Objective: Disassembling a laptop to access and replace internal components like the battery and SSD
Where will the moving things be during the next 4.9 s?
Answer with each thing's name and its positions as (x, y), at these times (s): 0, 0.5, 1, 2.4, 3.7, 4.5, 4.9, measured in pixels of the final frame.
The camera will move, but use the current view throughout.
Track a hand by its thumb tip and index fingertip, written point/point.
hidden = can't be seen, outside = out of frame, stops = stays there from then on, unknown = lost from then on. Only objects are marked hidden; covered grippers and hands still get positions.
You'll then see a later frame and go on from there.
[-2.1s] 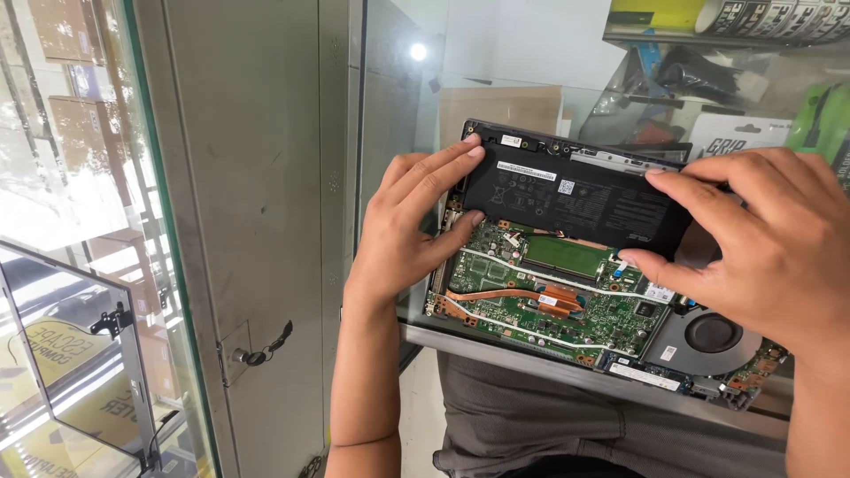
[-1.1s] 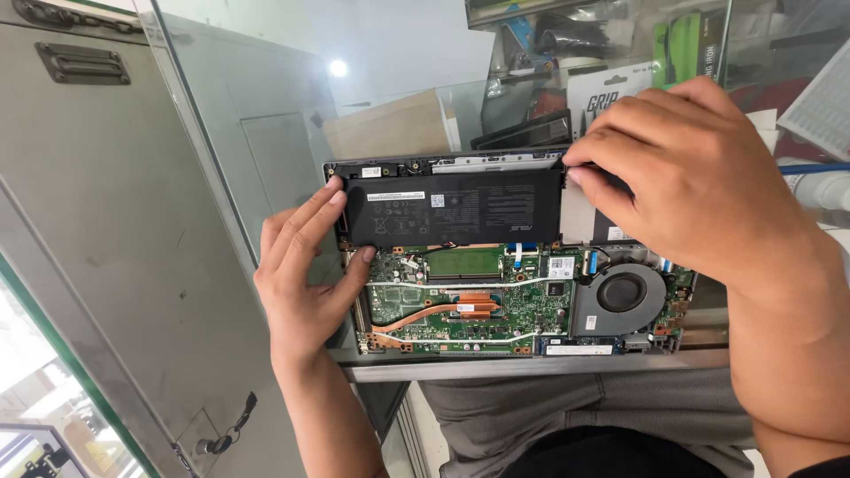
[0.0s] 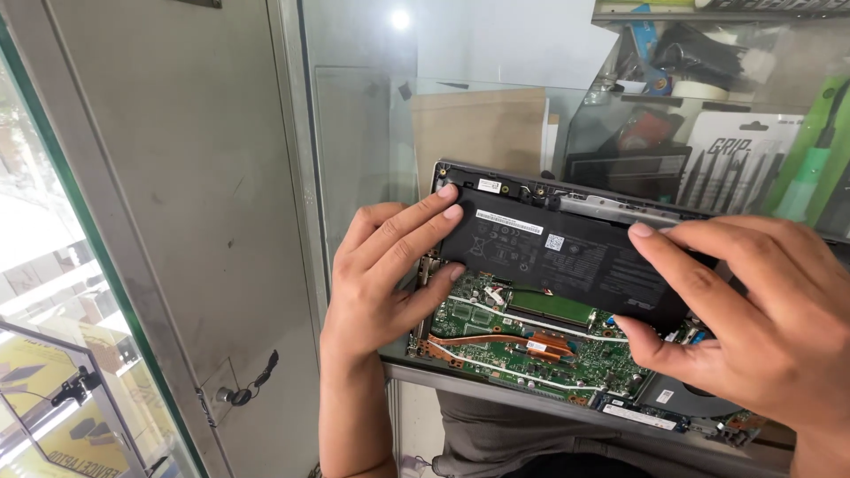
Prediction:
left hand: (460, 253)/(454, 213) (452, 253)/(452, 214) (456, 249)/(453, 213) (461, 250)/(461, 218) (447, 252)/(456, 229) (420, 251)/(439, 220) (417, 253)/(435, 218)
right hand: (626, 309)/(642, 233) (621, 305)/(636, 227) (621, 296)/(635, 221) (716, 245)/(701, 191) unknown

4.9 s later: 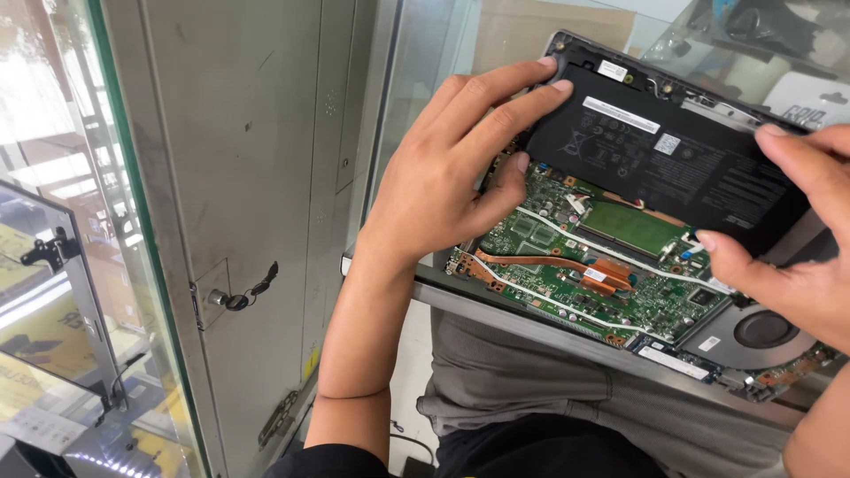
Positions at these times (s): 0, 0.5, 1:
black laptop battery: (675, 162) (695, 192) (747, 207)
left hand: (511, 144)/(560, 92) (565, 174)/(564, 107) (538, 171)/(565, 112)
right hand: (719, 231)/(768, 131) (699, 248)/(774, 191) (705, 243)/(799, 186)

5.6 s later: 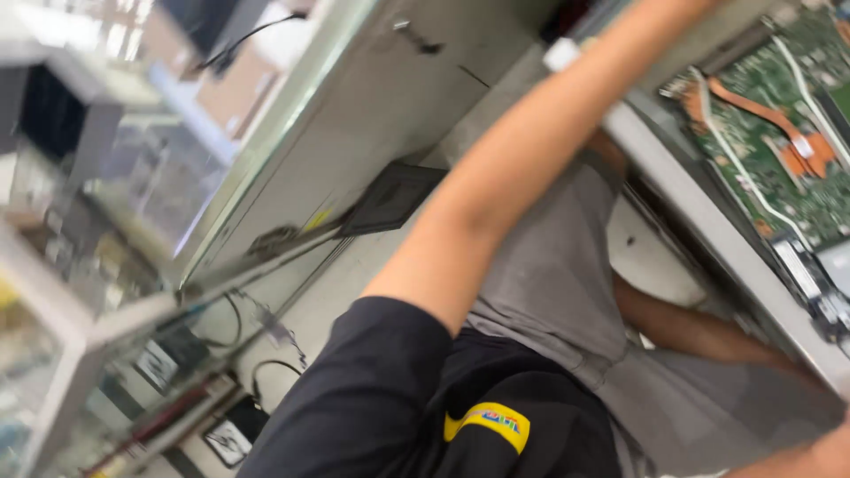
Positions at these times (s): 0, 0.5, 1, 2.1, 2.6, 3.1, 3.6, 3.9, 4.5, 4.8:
ASUS laptop screen assembly: hidden hidden outside (319, 41) (517, 353) (564, 304) (573, 272) (535, 257) (539, 271) (541, 295)
left hand: (772, 32)/(790, 2) (161, 64)/(125, 57) outside (193, 82)/(205, 87) (285, 306)/(324, 251) (355, 311)/(394, 256) (392, 253)/(452, 205) (379, 246)/(436, 205) (519, 332)/(501, 319) (417, 296)/(501, 275)

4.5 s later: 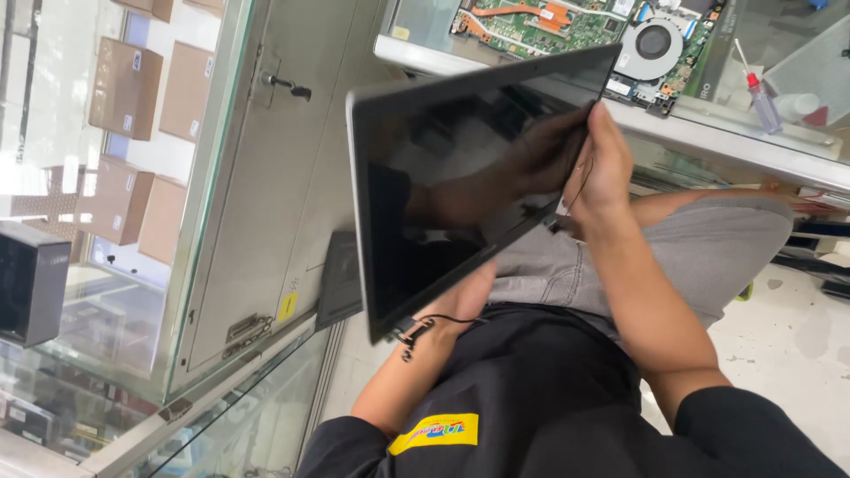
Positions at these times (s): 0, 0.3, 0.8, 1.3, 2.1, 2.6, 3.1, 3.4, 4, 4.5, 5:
open laptop base with green motherboard: (604, 27) (604, 27) (604, 27) (604, 27) (604, 27) (604, 27) (604, 27) (604, 27) (628, 74) (614, 80) (615, 66)
ASUS laptop screen assembly: (471, 186) (469, 175) (436, 186) (456, 169) (424, 204) (436, 252) (448, 249) (454, 228) (471, 178) (478, 171) (488, 157)
left hand: (481, 232)/(465, 238) (376, 223)/(432, 176) (335, 226)/(380, 178) (354, 205)/(396, 163) (349, 244)/(398, 201) (370, 263)/(405, 237) (341, 238)/(362, 224) (371, 242)/(384, 216) (374, 198)/(388, 177) (380, 192)/(394, 169) (386, 175)/(400, 150)
right hand: (606, 112)/(592, 100) (607, 156)/(594, 140) (626, 158)/(632, 142) (639, 134)/(653, 113) (510, 319)/(510, 296) (514, 326)/(509, 324) (513, 322)/(510, 310) (691, 101)/(711, 78) (635, 122)/(664, 99) (643, 122)/(695, 94) (637, 139)/(653, 88)

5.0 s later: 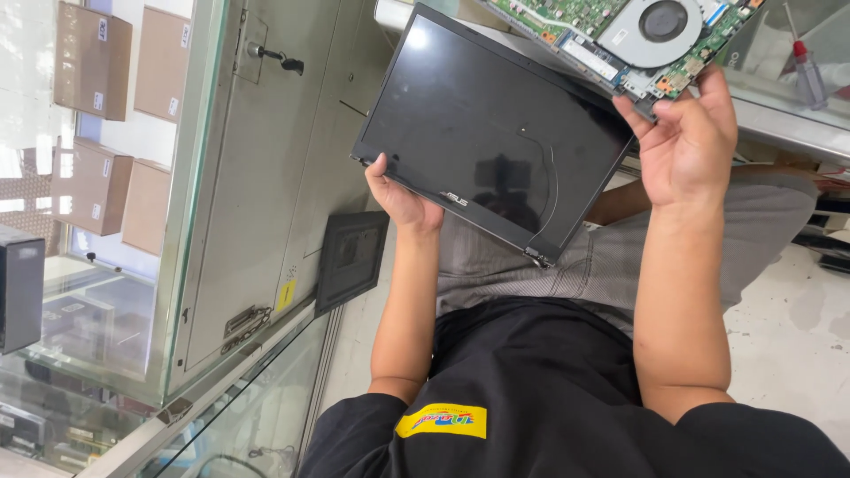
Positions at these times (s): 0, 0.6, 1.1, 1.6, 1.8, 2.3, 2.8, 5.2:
open laptop base with green motherboard: (637, 27) (670, 24) (617, 59) (587, 84) (587, 83) (591, 83) (613, 20) (631, 2)
ASUS laptop screen assembly: (494, 133) (509, 124) (519, 147) (528, 165) (530, 162) (531, 144) (575, 83) (577, 83)
left hand: (382, 155)/(396, 126) (409, 132)/(426, 107) (435, 106)/(455, 85) (414, 112)/(448, 78) (421, 106)/(457, 77) (439, 90)/(450, 82) (466, 38)/(461, 21) (645, 105)/(531, 70)
right hand: (663, 110)/(683, 52) (681, 160)/(713, 104) (655, 191)/(671, 141) (636, 202)/(692, 138) (640, 197)/(693, 136) (648, 183)/(704, 120) (706, 101)/(738, 65) unknown

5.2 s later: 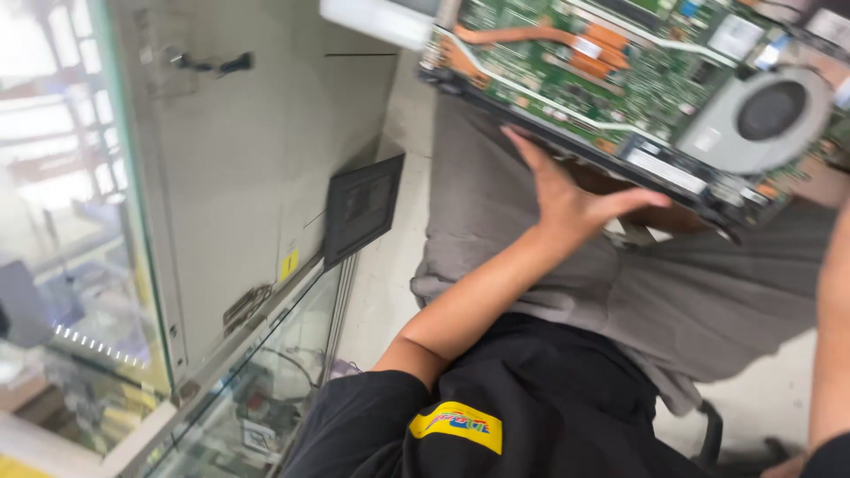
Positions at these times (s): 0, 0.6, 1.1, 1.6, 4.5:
open laptop base with green motherboard: (664, 73) (626, 60) (609, 12) (575, 18) (568, 17)
ASUS laptop screen assembly: (578, 149) (571, 149) (494, 120) hidden hidden
left hand: (653, 205)/(512, 138) (653, 207)/(511, 149) (421, 156)/(386, 119) (412, 81)/(396, 58) (429, 90)/(411, 71)

